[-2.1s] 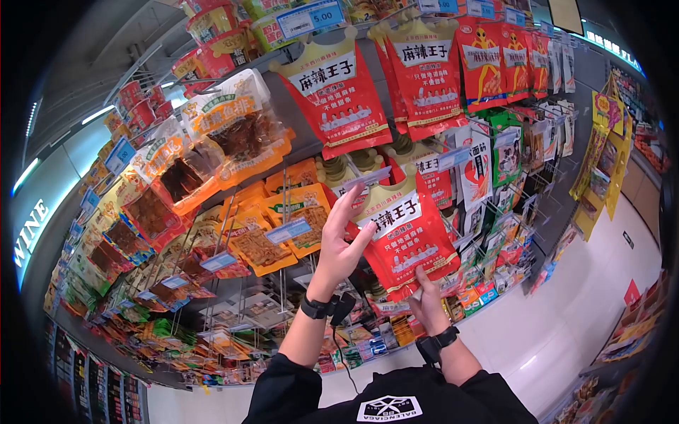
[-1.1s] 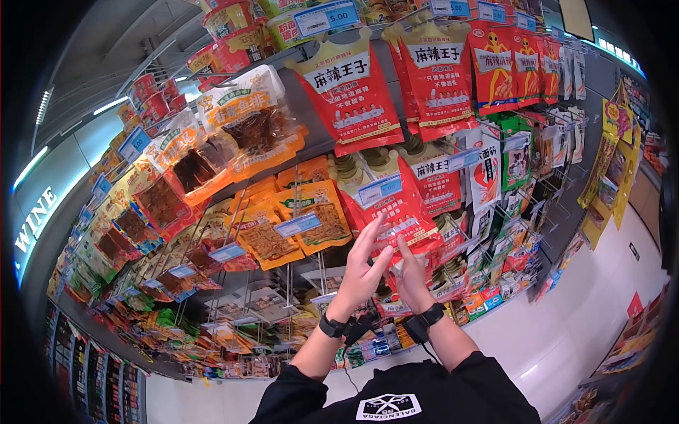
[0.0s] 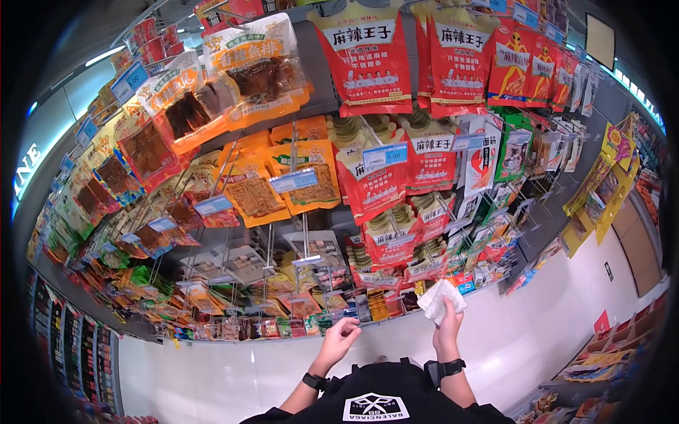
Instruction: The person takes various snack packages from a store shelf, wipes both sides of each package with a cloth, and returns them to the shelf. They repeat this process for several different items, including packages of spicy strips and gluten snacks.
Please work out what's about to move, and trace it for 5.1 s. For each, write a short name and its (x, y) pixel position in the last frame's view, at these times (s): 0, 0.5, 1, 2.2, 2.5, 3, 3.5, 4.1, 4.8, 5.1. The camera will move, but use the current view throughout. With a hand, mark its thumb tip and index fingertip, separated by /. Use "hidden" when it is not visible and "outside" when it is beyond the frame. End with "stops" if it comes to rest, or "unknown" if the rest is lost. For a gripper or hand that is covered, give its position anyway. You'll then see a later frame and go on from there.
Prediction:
red crown-topped spicy strip packet: (431, 158) (431, 158) (431, 158) (431, 158) (431, 158) (444, 164) (490, 209) (480, 292) (439, 336) (447, 351)
white cloth: (440, 301) (468, 348) (499, 357) (503, 227) (465, 184) (469, 188) (517, 229) (497, 317) (465, 362) (481, 341)
left hand: (359, 330)/(358, 323) (383, 377)/(383, 369) (418, 387)/(417, 380) (460, 230)/(438, 214) (436, 188)/(410, 178) (432, 192)/(416, 184) (492, 229)/(479, 223) (466, 313)/(466, 303) (421, 352)/(423, 340) (423, 360)/(427, 349)
right hand: (446, 298)/(447, 290) (478, 344)/(477, 338) (506, 353)/(507, 348) (508, 226)/(499, 219) (471, 182)/(462, 173) (471, 180)/(467, 178) (518, 218)/(512, 216) (507, 329)/(497, 316) (481, 367)/(464, 361) (483, 351)/(476, 335)

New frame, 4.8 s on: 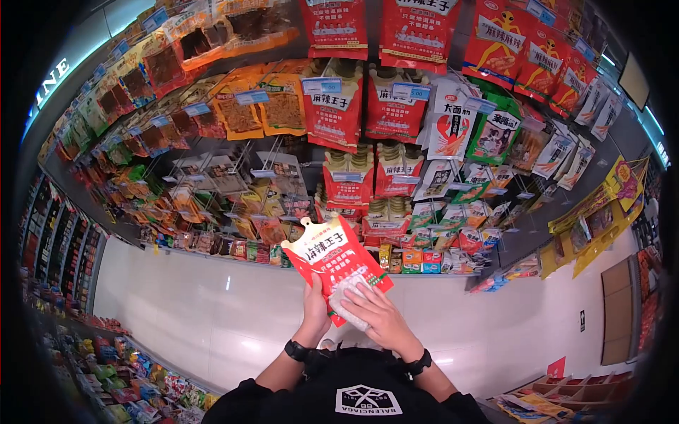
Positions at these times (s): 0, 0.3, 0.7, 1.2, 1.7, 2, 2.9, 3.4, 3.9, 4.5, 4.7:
red crown-topped spicy strip packet: (337, 265) (339, 282) (369, 301) (351, 296) (311, 271) (309, 274) (342, 284) (362, 303) (356, 315) (336, 286) (348, 284)
white cloth: (351, 301) (382, 293) (386, 305) (391, 323) (322, 319) (345, 310) (334, 317) (324, 317) (378, 288) (423, 334) (460, 340)
left hand: (318, 275)/(327, 268) (316, 283)/(328, 277) (335, 305)/(348, 301) (327, 292)/(336, 284) (299, 299)/(333, 284) (271, 288)/(321, 273) (311, 294)/(346, 288) (345, 327)/(353, 312) (349, 327)/(355, 326) (321, 301)/(329, 302) (330, 298)/(337, 299)
right hand: (369, 318)/(349, 298) (381, 305)/(379, 284) (400, 304)/(394, 296) (367, 324)/(373, 303) (325, 335)/(320, 315) (350, 329)/(334, 309) (345, 335)/(325, 312) (336, 333)/(321, 311) (373, 308)/(377, 281) (423, 346)/(424, 327) (458, 347)/(467, 334)

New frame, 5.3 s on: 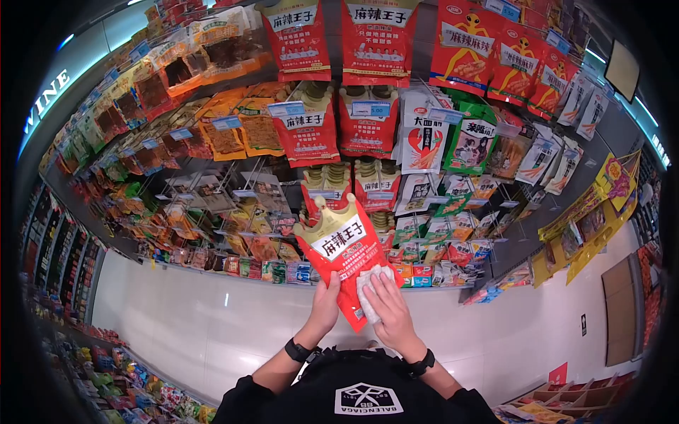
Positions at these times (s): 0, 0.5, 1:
red crown-topped spicy strip packet: (346, 254) (377, 247) (407, 184)
white cloth: (373, 290) (412, 284) (428, 236)
left hand: (336, 273)/(348, 265) (381, 269)/(377, 255) (381, 181)/(377, 163)
right hand: (381, 314)/(367, 287) (400, 284)/(405, 266) (424, 218)/(426, 210)

